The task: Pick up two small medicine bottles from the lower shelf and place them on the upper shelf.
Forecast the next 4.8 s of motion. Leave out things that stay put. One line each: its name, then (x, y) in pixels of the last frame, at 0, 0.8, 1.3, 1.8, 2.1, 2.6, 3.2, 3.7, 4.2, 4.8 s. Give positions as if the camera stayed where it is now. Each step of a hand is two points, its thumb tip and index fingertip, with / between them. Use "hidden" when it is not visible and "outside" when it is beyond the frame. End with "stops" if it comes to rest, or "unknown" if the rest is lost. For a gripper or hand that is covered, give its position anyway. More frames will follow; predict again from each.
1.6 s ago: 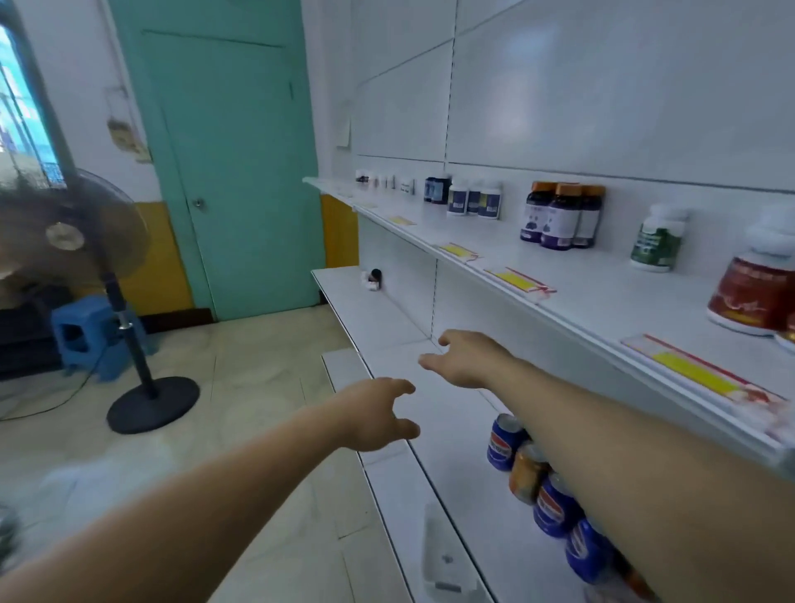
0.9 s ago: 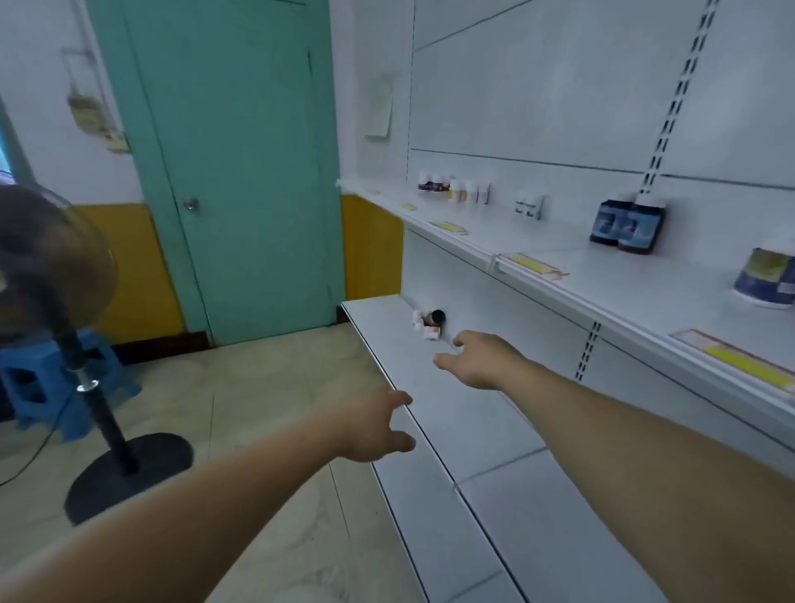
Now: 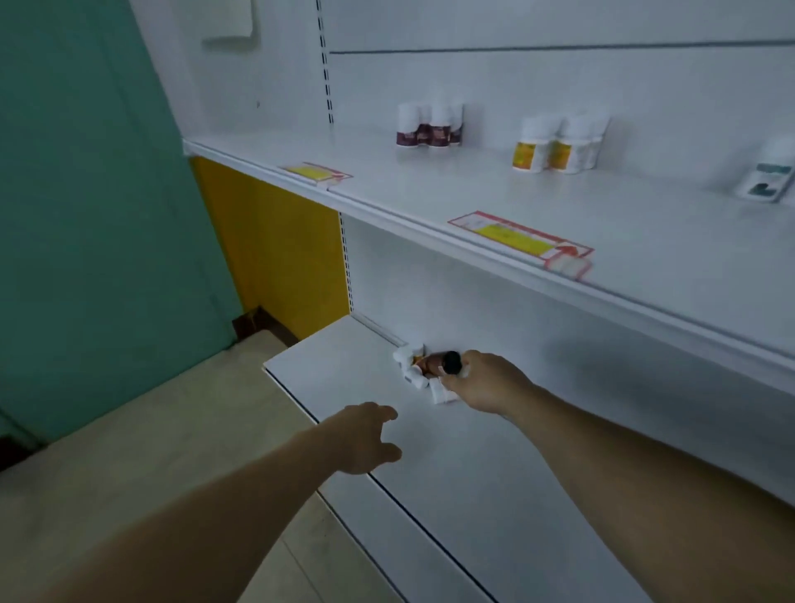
small white bottle with yellow label: hidden hidden (382, 350) (255, 306) (231, 297) (368, 204) (495, 167) (531, 161) (534, 160) (541, 150)
small white bottle with yellow label: hidden hidden (407, 356) (323, 332) (258, 313) (436, 166) (573, 145) (568, 153) (567, 148) (569, 146)
left hand: (403, 444)/(396, 405) (403, 362)/(418, 342) (377, 340)/(374, 332) (213, 276)/(241, 267) (165, 271)/(179, 235) (302, 186)/(313, 101) (474, 168)/(499, 124) (511, 151)/(529, 115) (512, 148)/(532, 111) (346, 192)/(369, 148)
right hand: (440, 373)/(457, 371) (412, 384)/(419, 369) (403, 355)/(398, 351) (325, 320)/(315, 287) (255, 306)/(248, 258) (438, 143)/(427, 22) (560, 130)/(581, 96) (567, 144)/(592, 113) (561, 140)/(594, 118) (407, 129)/(453, 94)

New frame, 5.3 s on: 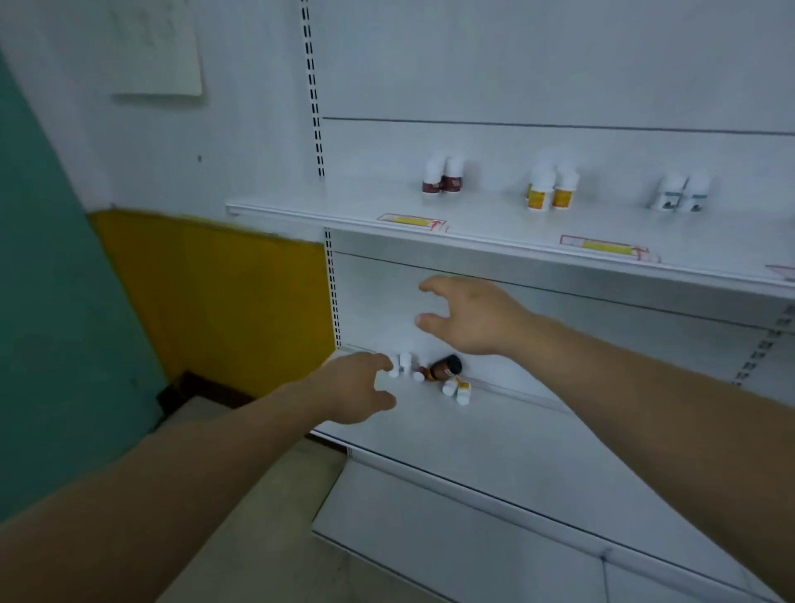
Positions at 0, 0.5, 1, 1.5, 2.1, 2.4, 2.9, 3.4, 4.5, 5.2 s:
small white bottle with yellow label: (450, 387) (450, 387) (450, 387) (448, 399) (414, 358) (452, 283) (549, 205) (538, 204) (541, 198) (549, 197)
small white bottle with yellow label: (463, 393) (463, 393) (462, 394) (480, 405) (481, 372) (530, 296) (627, 200) (578, 207) (565, 194) (569, 195)
left hand: (400, 395)/(393, 358) (423, 388)/(409, 370) (439, 400)/(448, 378) (444, 400)/(442, 390) (404, 351)/(418, 328) (442, 279)/(461, 242) (555, 211)/(574, 172) (537, 207)/(547, 178) (552, 204)/(540, 174) (370, 366)/(364, 335)
right hand: (416, 313)/(419, 279) (470, 370)/(479, 354) (456, 401)/(458, 381) (480, 403)/(473, 399) (484, 366)/(479, 340) (526, 278)/(521, 250) (628, 183)/(635, 152) (581, 198)/(584, 175) (566, 179)/(582, 159) (388, 322)/(388, 292)

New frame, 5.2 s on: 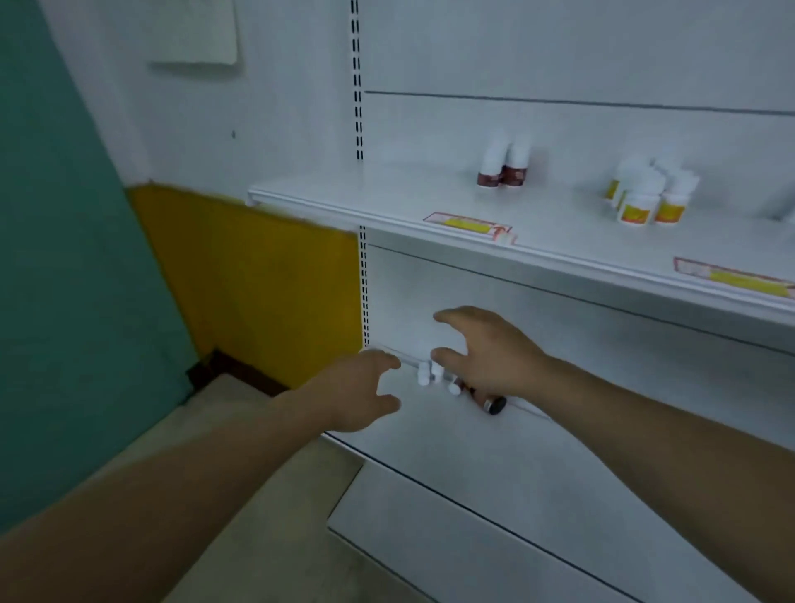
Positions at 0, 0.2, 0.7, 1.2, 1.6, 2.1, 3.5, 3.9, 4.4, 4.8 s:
small white bottle with green label: (424, 373) (424, 373) (412, 373) (408, 371) (341, 356) (462, 294) (621, 210) (647, 214) outside outside
small white bottle with yellow label: (437, 369) (437, 369) (436, 368) (434, 371) (413, 377) (567, 314) (685, 209) (692, 201) stops
left hand: (404, 396)/(399, 354) (388, 397)/(385, 367) (419, 383)/(410, 361) (402, 371)/(405, 366) (337, 341)/(353, 326) (462, 298)/(465, 226) (628, 225)/(648, 184) (648, 226)/(670, 186) outside outside
right hand: (431, 347)/(432, 307) (430, 365)/(442, 340) (437, 373)/(443, 354) (437, 369)/(432, 350) (409, 367)/(406, 350) (566, 281)/(533, 259) (677, 202)/(698, 180) (695, 186)/(735, 156) outside outside

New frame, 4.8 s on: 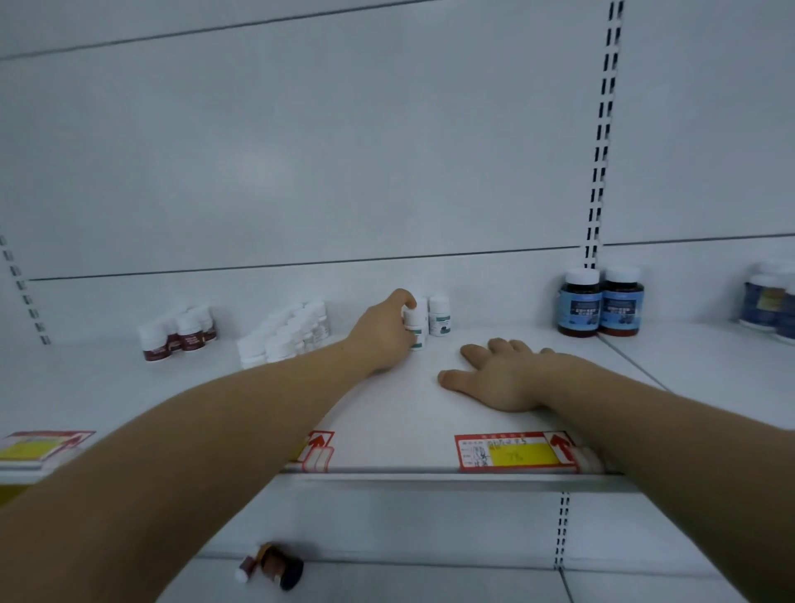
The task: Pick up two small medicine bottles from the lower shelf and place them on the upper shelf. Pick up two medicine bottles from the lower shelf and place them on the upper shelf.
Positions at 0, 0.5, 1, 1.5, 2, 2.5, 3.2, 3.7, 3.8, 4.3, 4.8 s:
small white bottle with maroon label: (246, 568) (246, 568) (246, 568) (246, 568) (246, 568) (246, 568) outside outside outside hidden outside
brown bottle with gold cap: (280, 566) (280, 566) (280, 566) (280, 566) (280, 566) (265, 563) outside outside outside outside (62, 502)
left hand: (409, 335)/(412, 310) (419, 339)/(400, 301) (347, 441)/(343, 388) outside outside (226, 599)/(219, 562) outside outside outside outside outside
right hand: (438, 372)/(463, 344) (438, 373)/(462, 348) (372, 375)/(406, 344) outside/(46, 538) outside/(220, 583) (255, 582)/(269, 543) outside outside outside outside outside/(33, 415)

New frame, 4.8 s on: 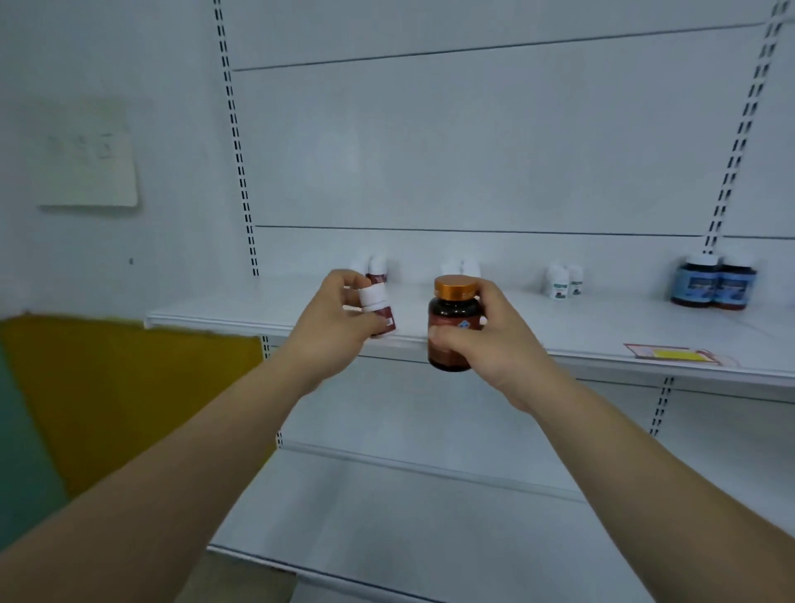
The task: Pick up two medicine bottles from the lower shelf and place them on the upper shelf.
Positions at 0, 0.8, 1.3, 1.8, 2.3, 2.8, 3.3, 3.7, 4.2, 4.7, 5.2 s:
small white bottle with maroon label: (378, 310) (372, 276) (374, 268) (388, 266) hidden hidden hidden hidden hidden hidden hidden
brown bottle with gold cap: (455, 324) (407, 289) (413, 288) (601, 295) outside hidden hidden hidden hidden hidden outside
left hand: (387, 316)/(373, 284) (375, 285)/(376, 263) (380, 278)/(378, 252) (590, 338)/(604, 286) outside unknown
right hand: (429, 325)/(444, 279) (389, 294)/(414, 245) (395, 291)/(420, 242) (581, 293)/(623, 237) outside unknown

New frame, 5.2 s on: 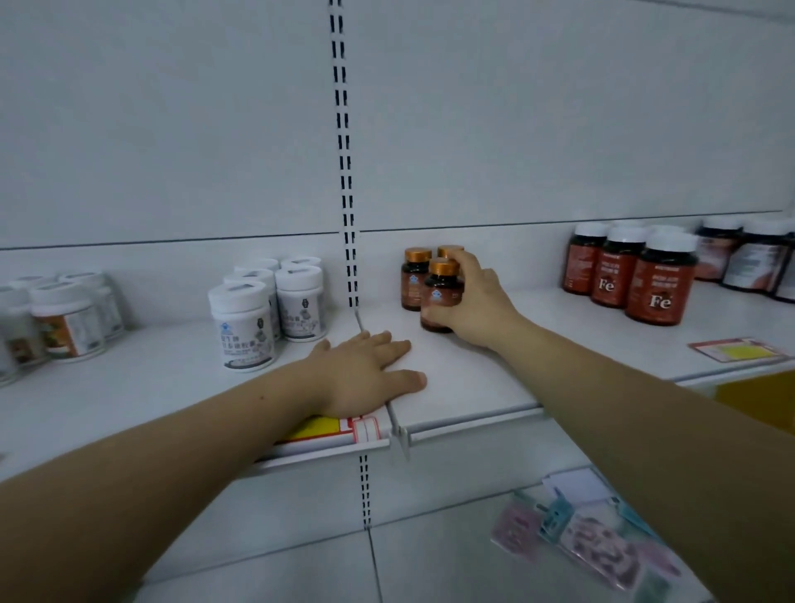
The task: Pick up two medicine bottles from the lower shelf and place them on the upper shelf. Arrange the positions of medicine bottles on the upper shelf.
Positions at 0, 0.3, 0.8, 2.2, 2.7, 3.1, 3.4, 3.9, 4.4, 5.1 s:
dark bottle with pink and white label: outside outside outside outside outside outside (779, 271) (776, 272) (781, 271) outside
left hand: (424, 372)/(412, 335) (420, 374)/(411, 336) (416, 378)/(412, 338) outside outside outside/(790, 213) outside/(760, 213) outside/(772, 211) outside/(783, 214) outside
right hand: (424, 311)/(446, 249) (425, 304)/(443, 262) (424, 302)/(440, 277) outside outside (792, 207)/(779, 197) (774, 215)/(756, 226) (782, 213)/(765, 228) (777, 208)/(747, 215) (774, 213)/(768, 228)

